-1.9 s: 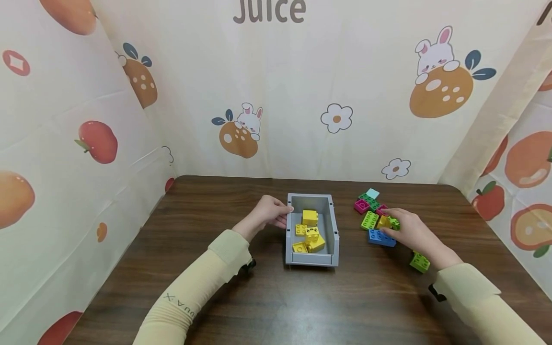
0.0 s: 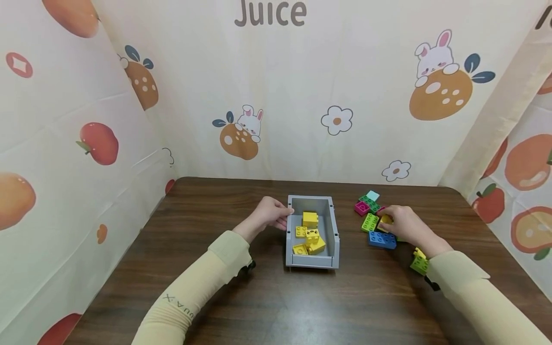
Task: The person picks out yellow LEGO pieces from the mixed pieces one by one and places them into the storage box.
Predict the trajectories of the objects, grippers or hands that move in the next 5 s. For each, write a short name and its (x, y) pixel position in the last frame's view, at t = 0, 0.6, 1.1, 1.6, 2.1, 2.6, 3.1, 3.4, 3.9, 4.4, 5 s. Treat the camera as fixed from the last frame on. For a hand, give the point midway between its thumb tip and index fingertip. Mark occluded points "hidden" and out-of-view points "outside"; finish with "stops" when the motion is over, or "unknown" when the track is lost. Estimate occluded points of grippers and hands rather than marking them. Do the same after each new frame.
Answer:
rounded yellow LEGO brick: (386, 221) (386, 217) (384, 210) (377, 207) (368, 203) (356, 206) (347, 205) (342, 204) (332, 204) (325, 205) (318, 209)
right hand: (381, 222) (382, 218) (379, 216) (372, 211) (364, 207) (352, 207) (343, 205) (337, 205) (328, 206) (322, 207) (314, 210)

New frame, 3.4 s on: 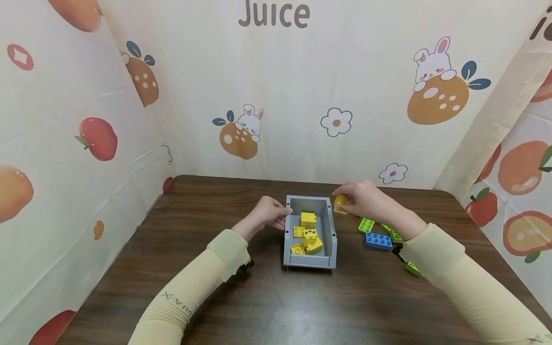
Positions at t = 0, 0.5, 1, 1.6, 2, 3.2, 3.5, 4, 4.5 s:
rounded yellow LEGO brick: (341, 204) (332, 204) (324, 205) (317, 209) (314, 212) (308, 219) (307, 221) stops
right hand: (336, 205) (328, 206) (321, 207) (313, 210) (311, 213) (304, 223) stops

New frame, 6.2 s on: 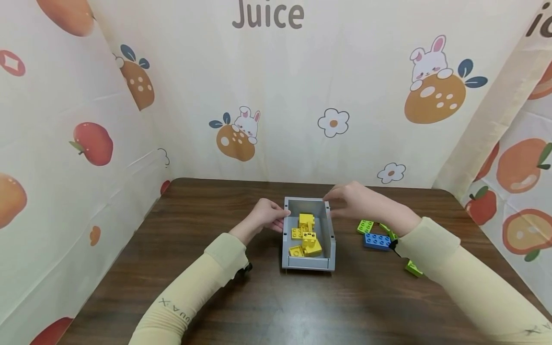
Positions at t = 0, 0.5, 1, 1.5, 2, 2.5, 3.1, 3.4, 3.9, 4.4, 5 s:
right hand: (327, 211) (346, 202) (369, 202) (389, 216) (401, 231) (407, 242) (412, 252) stops

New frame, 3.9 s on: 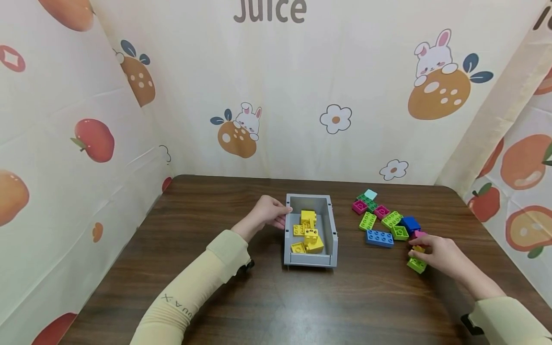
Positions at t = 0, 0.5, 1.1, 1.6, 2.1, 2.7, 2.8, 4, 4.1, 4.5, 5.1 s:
small yellow LEGO brick: (418, 249) (417, 249) (416, 246) (416, 244) (411, 231) (400, 216) (397, 213) (369, 194) (364, 192) (344, 192) (323, 197)
right hand: (412, 253) (412, 253) (412, 251) (414, 245) (408, 231) (398, 218) (395, 216) (362, 198) (358, 197) (338, 196) (316, 202)

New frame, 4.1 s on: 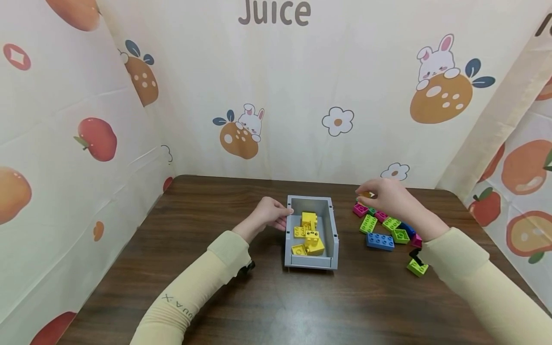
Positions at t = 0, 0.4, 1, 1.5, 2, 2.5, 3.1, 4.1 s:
small yellow LEGO brick: (366, 195) (347, 194) (325, 199) (312, 206) (304, 216) (302, 220) (300, 225) (299, 228)
right hand: (359, 199) (340, 198) (318, 203) (305, 213) (297, 221) (294, 226) stops

